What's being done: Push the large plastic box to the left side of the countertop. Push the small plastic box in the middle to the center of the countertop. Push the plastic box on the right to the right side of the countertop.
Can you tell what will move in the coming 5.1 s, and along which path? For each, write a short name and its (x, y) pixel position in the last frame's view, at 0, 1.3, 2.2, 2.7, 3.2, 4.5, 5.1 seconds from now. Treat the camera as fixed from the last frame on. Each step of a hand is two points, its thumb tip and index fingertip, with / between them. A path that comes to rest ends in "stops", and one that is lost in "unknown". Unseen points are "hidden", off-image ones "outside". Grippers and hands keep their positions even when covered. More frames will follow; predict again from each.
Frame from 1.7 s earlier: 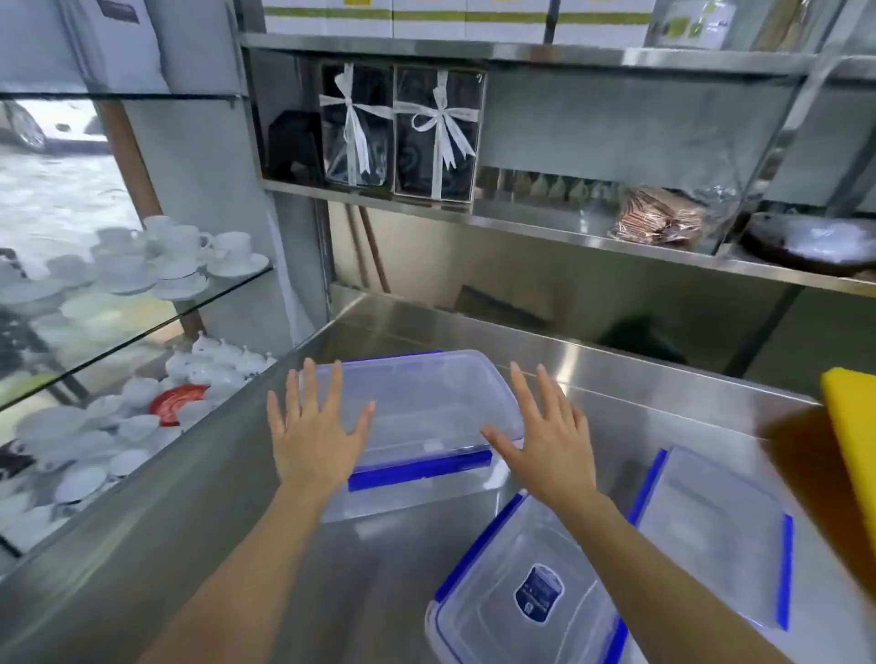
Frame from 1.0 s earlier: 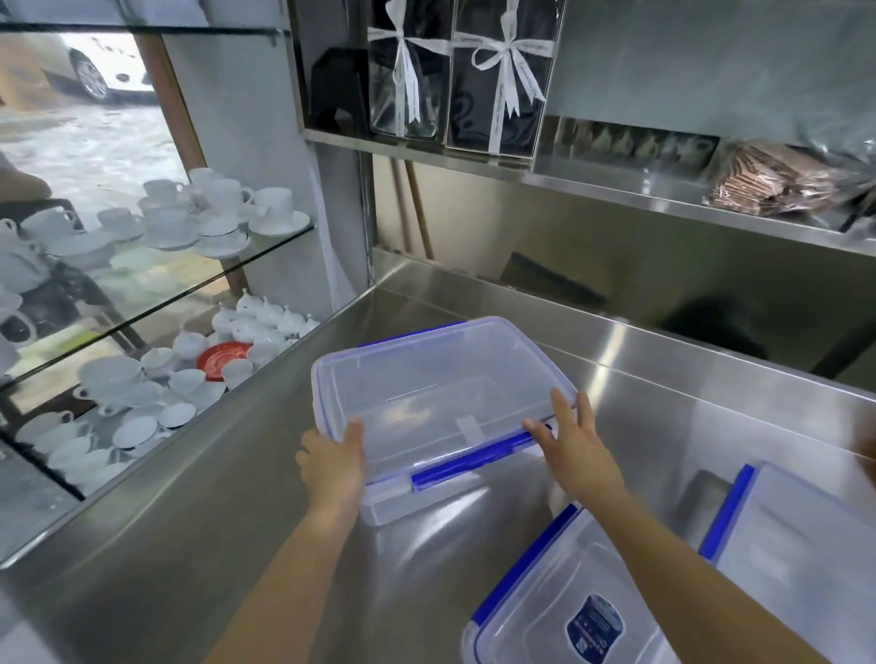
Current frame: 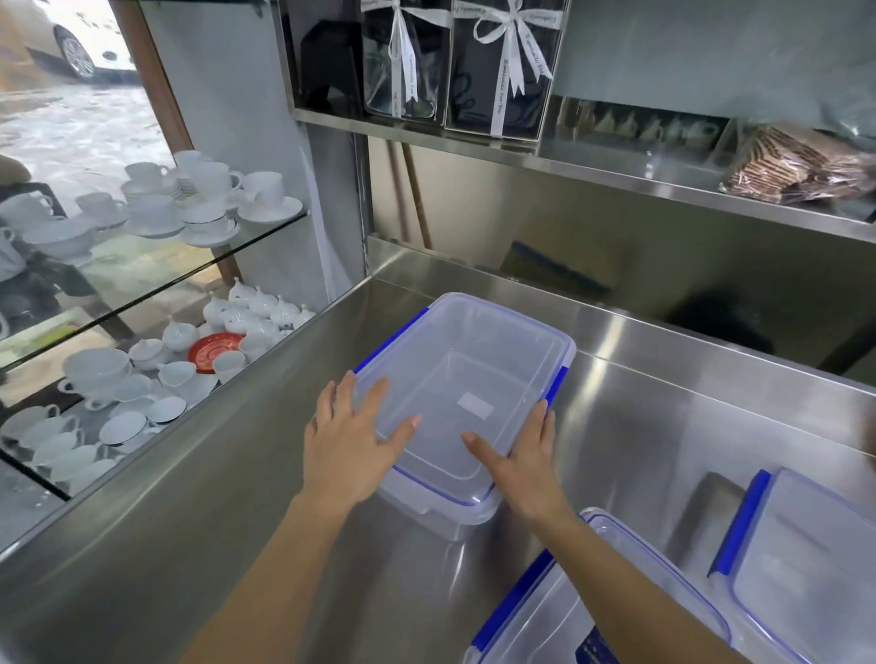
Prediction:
large clear plastic box with blue clips: (458, 408) (434, 339) (426, 339) stops
small clear plastic box with blue label: (582, 616) (582, 616) (592, 650) (600, 662) (592, 477) (593, 378) (593, 378)
small plain clear plastic box with blue clips: (810, 575) (810, 575) (810, 575) (810, 575) (810, 575) (811, 588) (791, 558)
left hand: (412, 418)/(383, 376) (488, 399)/(459, 360) (556, 587)/(515, 550) outside/(602, 645) (553, 587)/(562, 533) (761, 545)/(733, 516) (800, 658)/(802, 569)
right hand: (458, 431)/(523, 379) (558, 408)/(595, 378) (640, 651)/(689, 612) outside/(610, 641) (597, 565)/(615, 516) (875, 585)/outside outside

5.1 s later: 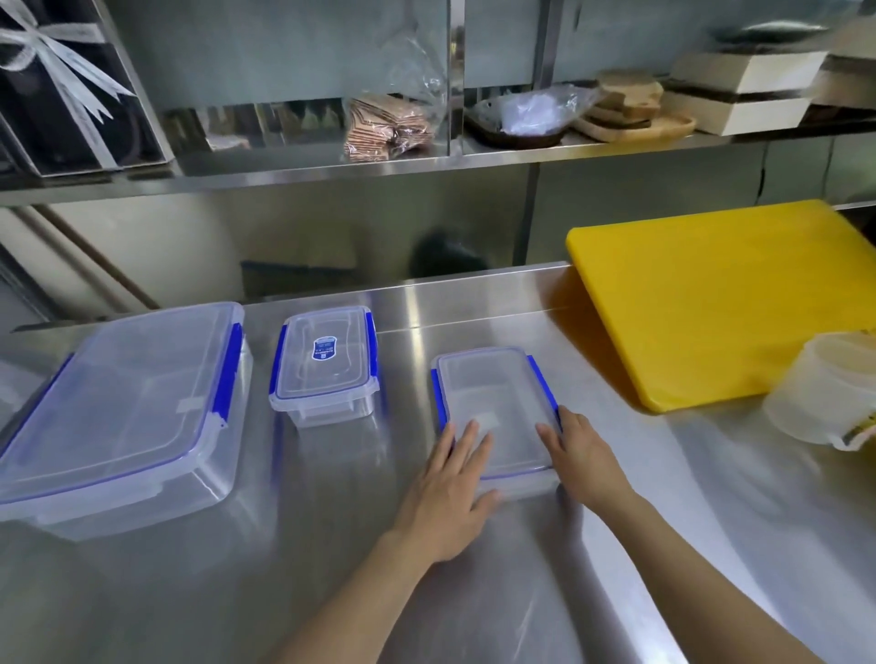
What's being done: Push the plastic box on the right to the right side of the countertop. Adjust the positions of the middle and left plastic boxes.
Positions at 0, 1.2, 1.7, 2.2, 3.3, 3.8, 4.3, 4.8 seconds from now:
large clear plastic box with blue clips: (123, 415) (123, 415) (123, 415) (123, 415) (123, 415) (123, 415) (123, 415) (160, 414)
small clear plastic box with blue label: (326, 363) (326, 363) (326, 363) (326, 363) (330, 357) (390, 350) (383, 350) (379, 351)
small plain clear plastic box with blue clips: (495, 415) (466, 340) (526, 333) (557, 326) (561, 334) stops
left hand: (503, 484)/(487, 422) (477, 417)/(449, 355) (551, 402)/(519, 345) (578, 401)/(553, 341) (305, 377)/(281, 364) (367, 368)/(339, 356) (272, 342)/(249, 332) (86, 417)/(26, 423)
right hand: (539, 421)/(551, 415) (474, 418)/(487, 376) (543, 394)/(558, 372) (579, 371)/(592, 362) (342, 376)/(364, 341) (407, 366)/(423, 334) (380, 333)/(395, 318) (160, 422)/(204, 374)

